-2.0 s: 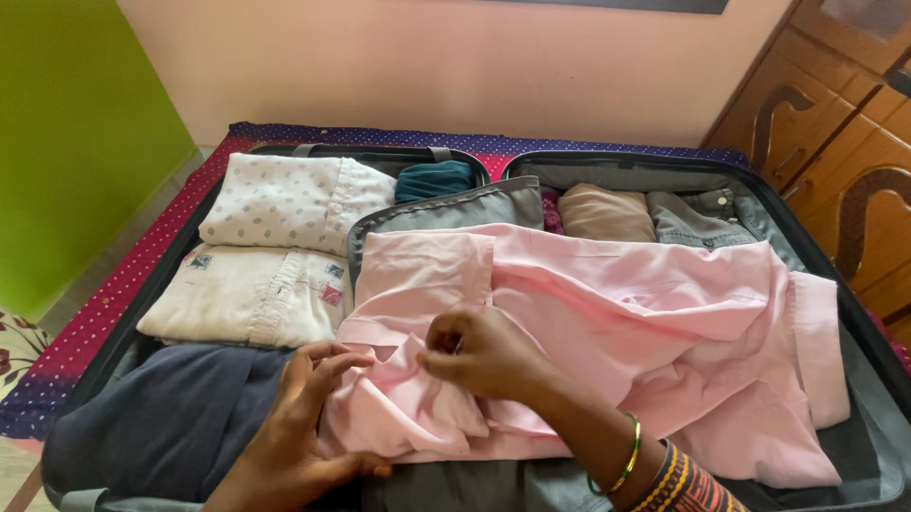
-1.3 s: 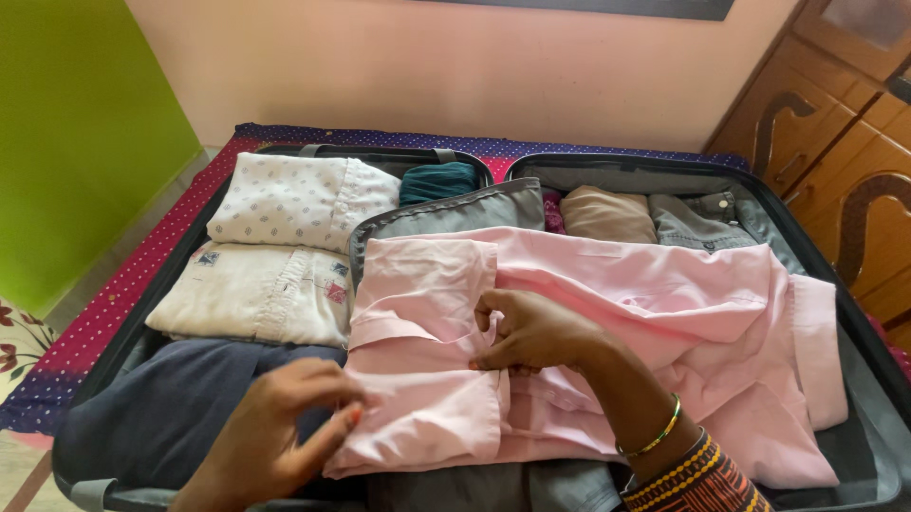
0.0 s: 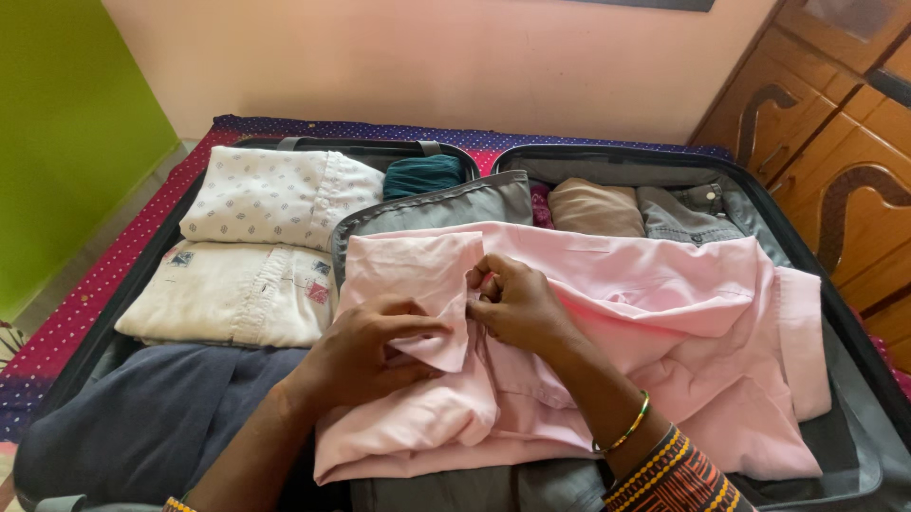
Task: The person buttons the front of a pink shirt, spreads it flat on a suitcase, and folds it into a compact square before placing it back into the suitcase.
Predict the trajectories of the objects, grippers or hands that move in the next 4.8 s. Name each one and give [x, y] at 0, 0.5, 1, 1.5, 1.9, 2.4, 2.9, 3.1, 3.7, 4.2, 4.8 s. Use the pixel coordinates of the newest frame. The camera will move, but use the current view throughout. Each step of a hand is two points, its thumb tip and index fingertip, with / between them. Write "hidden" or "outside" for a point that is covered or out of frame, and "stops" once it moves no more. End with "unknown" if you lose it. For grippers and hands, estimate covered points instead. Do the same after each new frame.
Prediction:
pink button-up shirt: [569, 353] [577, 346] [573, 347] [550, 342] [587, 340] [593, 344] [588, 347] [590, 343] [539, 330] [537, 342] [510, 324]
left hand: [431, 371]/[447, 329] [381, 281]/[372, 270] [392, 333]/[365, 276] [355, 310]/[326, 237] [447, 284]/[393, 183] [528, 255]/[512, 208] [499, 276]/[473, 256] [512, 280]/[486, 250] [447, 250]/[434, 234] [453, 278]/[421, 221] [413, 256]/[391, 195]
right hand: [469, 305]/[474, 289] [447, 306]/[454, 293] [445, 311]/[439, 265] [428, 289]/[424, 262] [498, 228]/[455, 231] [547, 235]/[515, 230] [539, 256]/[533, 245] [533, 254]/[524, 242] [502, 257]/[517, 203] [508, 254]/[524, 207] [418, 331]/[429, 272]

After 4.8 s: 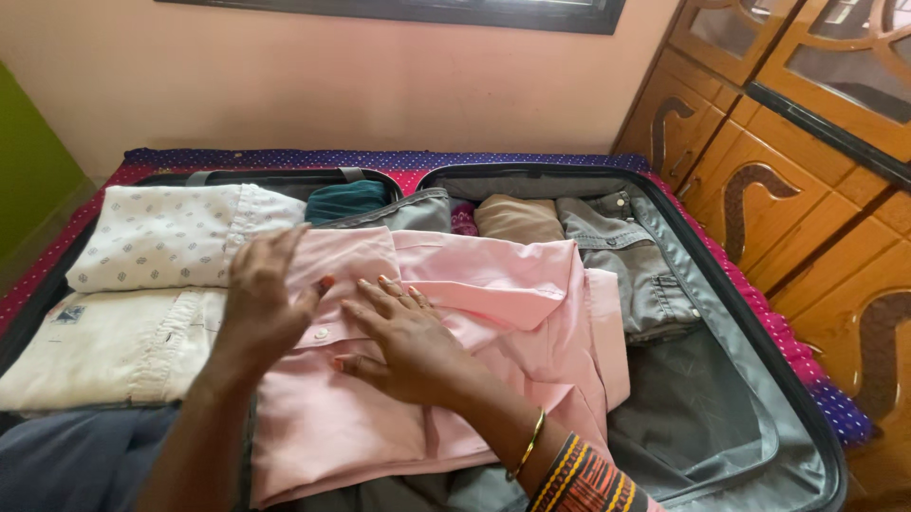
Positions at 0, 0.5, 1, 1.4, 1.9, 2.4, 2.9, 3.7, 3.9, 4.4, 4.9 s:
pink button-up shirt: [434, 348] [437, 353] [437, 351] [438, 348] [435, 351] [435, 358] [390, 346] [383, 349] [377, 350] [379, 352] [388, 361]
left hand: [330, 288]/[301, 227] [405, 314]/[390, 267] [402, 315]/[387, 269] [404, 316]/[385, 264] [402, 316]/[383, 265] [463, 323]/[455, 264] [489, 297]/[488, 274] [471, 313]/[443, 240] [443, 318]/[456, 234] [433, 349]/[454, 284] [419, 339]/[452, 255]
right hand: [337, 368]/[346, 304] [554, 354]/[545, 343] [573, 366]/[571, 349] [583, 371]/[590, 350] [583, 342]/[615, 307] [575, 308]/[572, 291] [489, 360]/[470, 333] [518, 352]/[507, 343] [510, 343]/[530, 315] [507, 333]/[498, 342] [497, 347]/[488, 335]

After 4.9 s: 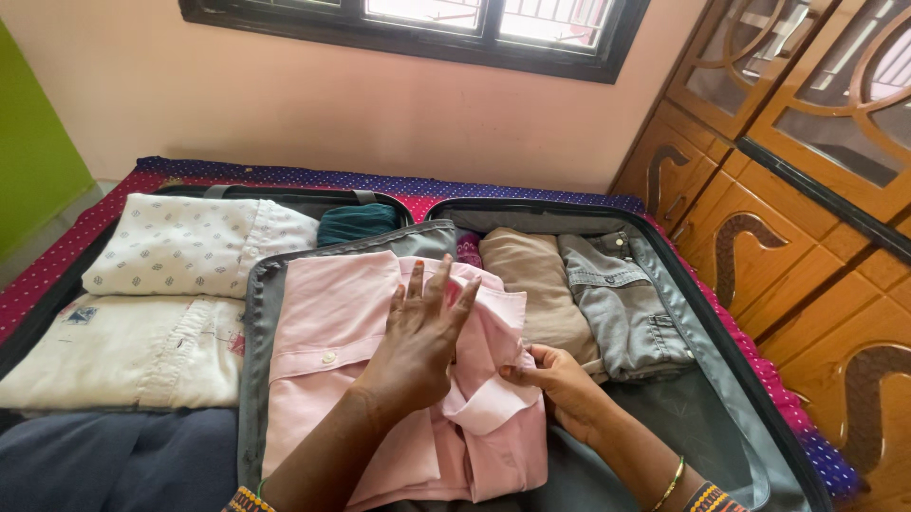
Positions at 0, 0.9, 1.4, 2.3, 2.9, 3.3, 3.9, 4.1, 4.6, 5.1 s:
pink button-up shirt: [401, 373] [430, 368] [371, 365] [340, 370] [337, 379] [364, 363] [432, 312] [438, 299] [502, 340] [593, 382]
left hand: [433, 353]/[471, 275] [368, 228]/[398, 246] [367, 269]/[380, 279] [311, 289]/[263, 266] [312, 306]/[297, 292] [339, 278]/[355, 248] [360, 354]/[381, 310] [350, 328]/[372, 309] [417, 326]/[441, 296] [526, 350]/[526, 322]
right hand: [506, 365]/[496, 354] [488, 298]/[480, 250] [291, 400]/[312, 337] [326, 363]/[334, 301] [364, 314]/[375, 292] [407, 300]/[400, 276] [486, 262]/[486, 242] [518, 250]/[515, 229] [610, 299]/[599, 275] [697, 381]/[719, 337]

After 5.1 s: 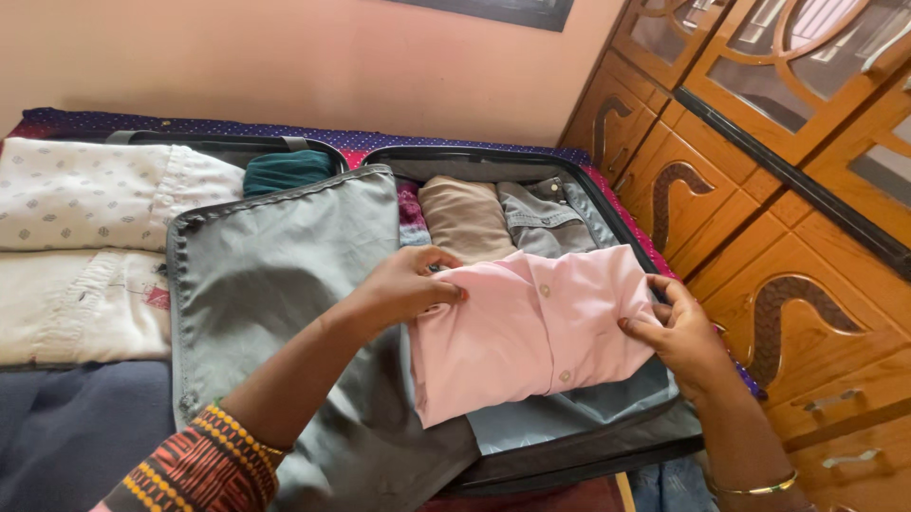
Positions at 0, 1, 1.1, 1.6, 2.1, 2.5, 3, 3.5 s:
pink button-up shirt: [530, 327] [500, 393] [502, 394] [509, 400] [488, 403] stops
left hand: [462, 299]/[464, 274] [396, 367]/[416, 356] [394, 362]/[408, 355] [489, 417]/[501, 334] [444, 474]/[467, 366] [479, 433]/[472, 360] [454, 472]/[472, 370] [456, 470]/[473, 370]
right hand: [624, 320]/[645, 280] [581, 418]/[576, 347] [581, 419]/[576, 349] [544, 408]/[532, 337] [540, 465]/[489, 381] stops

